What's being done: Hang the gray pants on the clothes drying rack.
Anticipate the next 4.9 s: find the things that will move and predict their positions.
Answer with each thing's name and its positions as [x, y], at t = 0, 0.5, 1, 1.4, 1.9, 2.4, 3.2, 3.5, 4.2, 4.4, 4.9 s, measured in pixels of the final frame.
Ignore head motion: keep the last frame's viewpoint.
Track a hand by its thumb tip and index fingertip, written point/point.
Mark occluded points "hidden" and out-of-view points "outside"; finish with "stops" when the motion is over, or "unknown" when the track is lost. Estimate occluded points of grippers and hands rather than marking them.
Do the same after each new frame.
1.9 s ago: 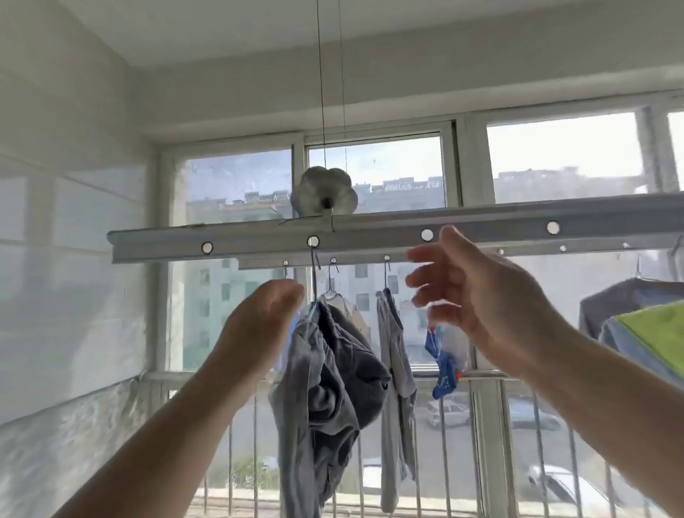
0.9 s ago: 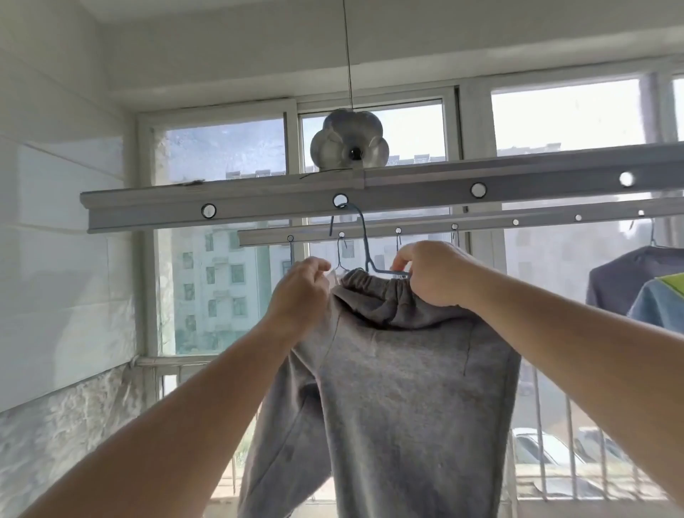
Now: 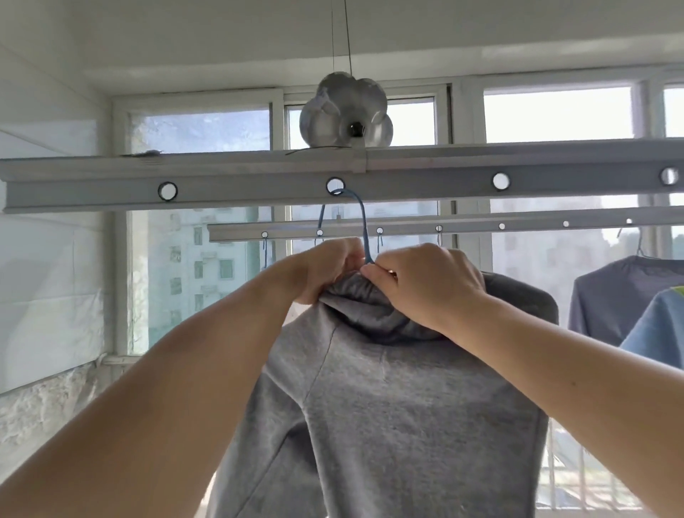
gray pants: [395, 401] [428, 416] [470, 426] [462, 429] [440, 430] [407, 428] [424, 413] [428, 427] [419, 443] [379, 435] [423, 457]
blue wire hanger: [368, 258] [408, 258] [417, 257] [408, 258] [390, 259] [363, 261] [382, 258] [396, 262] [395, 264] [384, 263] [359, 266]
left hand: [364, 261]/[371, 278] [390, 285]/[394, 303] [393, 255]/[353, 259] [364, 337]/[311, 324] [300, 361]/[271, 337] [298, 352]/[289, 315] [302, 297]/[323, 266] [272, 345]/[285, 337] [242, 331]/[255, 321] [221, 290]/[236, 281] [313, 299]/[324, 298]
right hand: [360, 258]/[389, 286] [399, 254]/[443, 285] [407, 254]/[437, 282] [402, 251]/[432, 279] [381, 251]/[420, 279] [358, 258]/[388, 288] [378, 258]/[414, 288] [392, 261]/[422, 290] [391, 260]/[425, 290] [381, 264]/[410, 292] [383, 265]/[385, 275]

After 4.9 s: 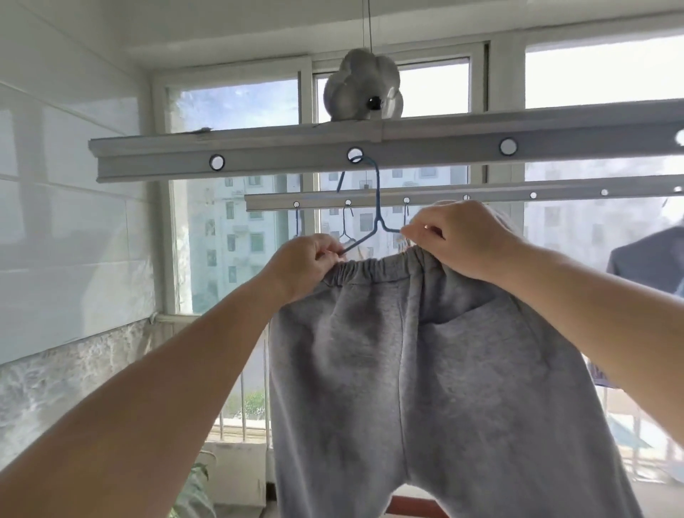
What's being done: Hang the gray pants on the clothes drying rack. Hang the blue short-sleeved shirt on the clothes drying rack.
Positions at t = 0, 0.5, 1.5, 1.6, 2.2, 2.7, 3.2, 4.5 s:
gray pants: [427, 379] [399, 376] [390, 392] [391, 403] [391, 403] hidden hidden hidden
blue wire hanger: [378, 222] [367, 225] [360, 229] [360, 229] hidden hidden hidden hidden
left hand: [338, 253]/[348, 252] [370, 225]/[361, 203] [426, 269]/[423, 226] [475, 287]/[482, 253] outside/[683, 247] outside outside outside/[667, 226]
right hand: [399, 220]/[402, 231] [427, 258]/[425, 250] [464, 289]/[457, 270] [476, 289]/[472, 270] outside outside outside outside

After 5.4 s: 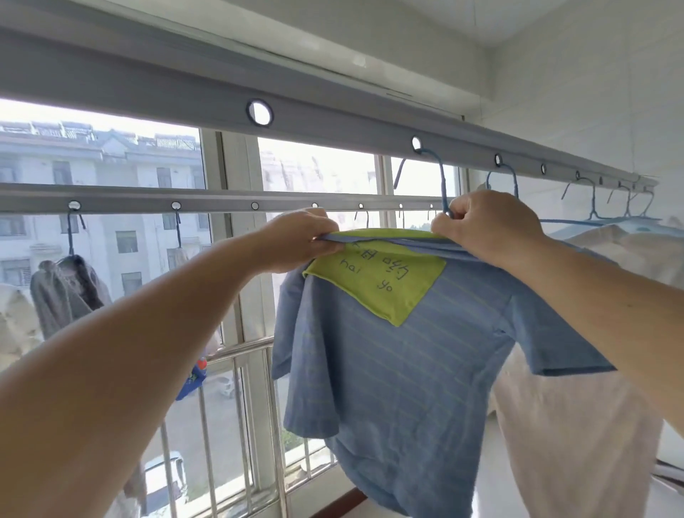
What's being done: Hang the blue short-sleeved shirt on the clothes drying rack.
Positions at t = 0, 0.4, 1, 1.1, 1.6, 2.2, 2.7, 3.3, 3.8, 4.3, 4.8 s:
blue shirt with green patch: [411, 358] [428, 366] [427, 368] [422, 367] [433, 375] [448, 379] [438, 376] [445, 383] [478, 364] [457, 350] [470, 336]
blue wire hanger: [446, 211] [424, 214] [431, 207] [433, 207] [438, 211] [428, 215] [428, 218] [436, 217] [461, 199] [499, 191] [530, 178]
left hand: [341, 242]/[324, 247] [331, 281]/[316, 256] [317, 228]/[324, 237] [312, 230]/[325, 239] [346, 232]/[363, 236] [361, 262]/[366, 261] [368, 254]/[369, 255] [372, 250]/[379, 249] [392, 230]/[398, 232] [409, 212]/[412, 197] [429, 215]/[426, 179]
right hand: [435, 216]/[463, 236] [420, 216]/[442, 237] [428, 217]/[452, 237] [429, 217]/[456, 237] [433, 219]/[456, 240] [452, 217]/[449, 225] [493, 227]/[486, 229] [470, 235]/[463, 239] [473, 219]/[470, 226] [490, 228]/[483, 230] [503, 219]/[495, 218]

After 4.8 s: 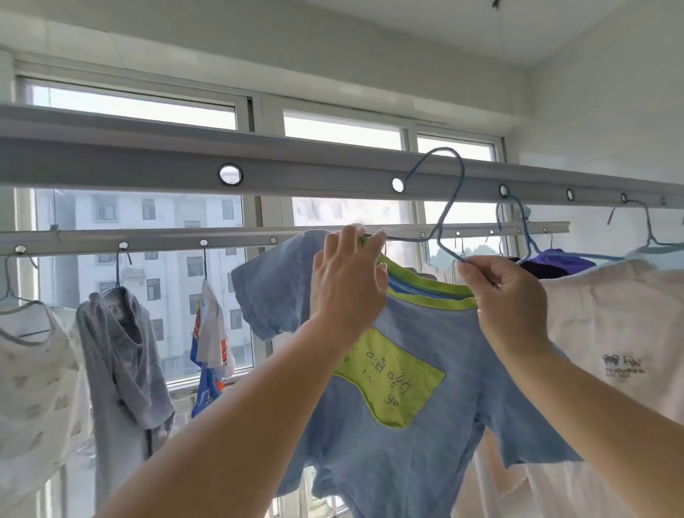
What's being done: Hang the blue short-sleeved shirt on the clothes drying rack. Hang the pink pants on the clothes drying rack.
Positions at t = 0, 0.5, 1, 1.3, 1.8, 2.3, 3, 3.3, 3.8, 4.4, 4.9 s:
blue shirt with green patch: [395, 385] [297, 424] [100, 489] [71, 467] [88, 444] [89, 449] [103, 495] outside stops
pink pants: [609, 374] [609, 374] [609, 374] [609, 374] [609, 374] [609, 374] [609, 374] [609, 374] [547, 396] [543, 378] [552, 359]
blue wire hanger: [437, 232] [285, 263] [111, 263] [81, 256] [111, 242] [139, 253] [62, 286] [14, 308] stops
blue wire hanger: [529, 241] [529, 241] [529, 241] [529, 241] [529, 241] [529, 241] [529, 241] [529, 241] [489, 247] [506, 245] [508, 243]
left hand: [383, 259]/[382, 225] [253, 308]/[224, 255] [40, 303]/[21, 268] outside [38, 272]/[23, 236] [47, 284]/[34, 244] [73, 261]/[90, 228] [272, 250]/[278, 238] [416, 279]/[416, 279] [483, 268]/[485, 252] [491, 270]/[493, 286]
right hand: [461, 261]/[457, 260] [308, 296]/[301, 294] [123, 315]/[76, 325] [77, 303]/[33, 305] [107, 288]/[78, 280] [132, 300]/[103, 290] [108, 287]/[96, 308] [264, 291]/[256, 296] [501, 275]/[491, 258] [502, 247]/[510, 251] [506, 246]/[507, 250]

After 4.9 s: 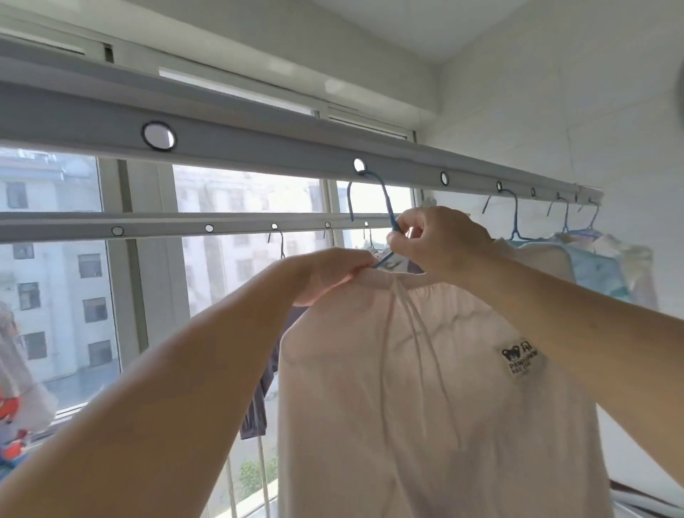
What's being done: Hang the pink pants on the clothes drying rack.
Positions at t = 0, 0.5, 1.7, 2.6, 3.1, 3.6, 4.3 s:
pink pants: [438, 390] [467, 390] [395, 463] [412, 390] [429, 414] outside outside
blue wire hanger: [395, 230] [427, 229] [351, 239] [411, 187] [380, 154] [41, 167] outside
left hand: [375, 266]/[375, 287] [349, 247]/[326, 281] [296, 269]/[305, 277] [356, 296]/[361, 236] [364, 270]/[319, 189] [163, 306]/[71, 212] outside
right hand: [388, 233]/[391, 238] [416, 232]/[421, 238] [418, 246]/[410, 247] [466, 229]/[453, 228] [454, 216]/[437, 218] [233, 246]/[222, 246] outside

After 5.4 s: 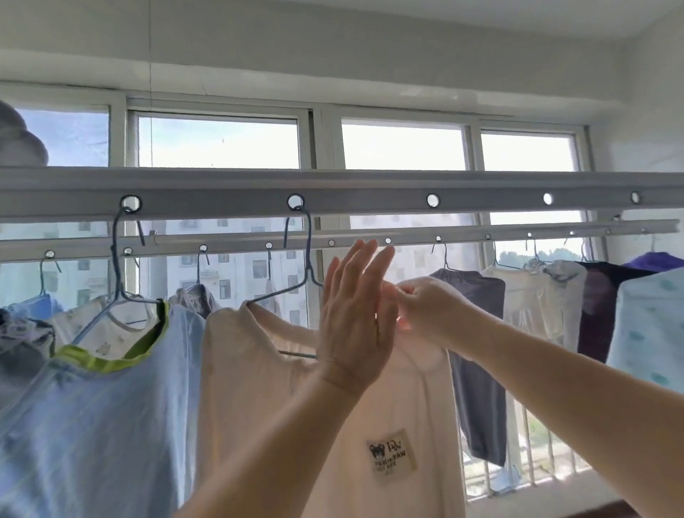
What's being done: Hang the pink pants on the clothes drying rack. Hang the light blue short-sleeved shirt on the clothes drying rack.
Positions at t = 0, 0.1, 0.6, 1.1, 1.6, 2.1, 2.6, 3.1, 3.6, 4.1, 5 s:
light blue patterned shirt: [650, 331] [650, 331] [650, 331] [650, 331] [650, 331] outside outside outside outside outside outside
left hand: [387, 276]/[390, 243] [424, 280]/[427, 264] [610, 291]/[597, 285] [663, 307]/[652, 304] [678, 309]/[656, 283] [662, 327]/[638, 295] [657, 297]/[642, 269] outside outside [683, 255]/[660, 276] [674, 260]/[676, 272]
right hand: [378, 282]/[392, 321] [411, 283]/[417, 322] [595, 306]/[593, 334] outside outside outside outside outside outside outside outside

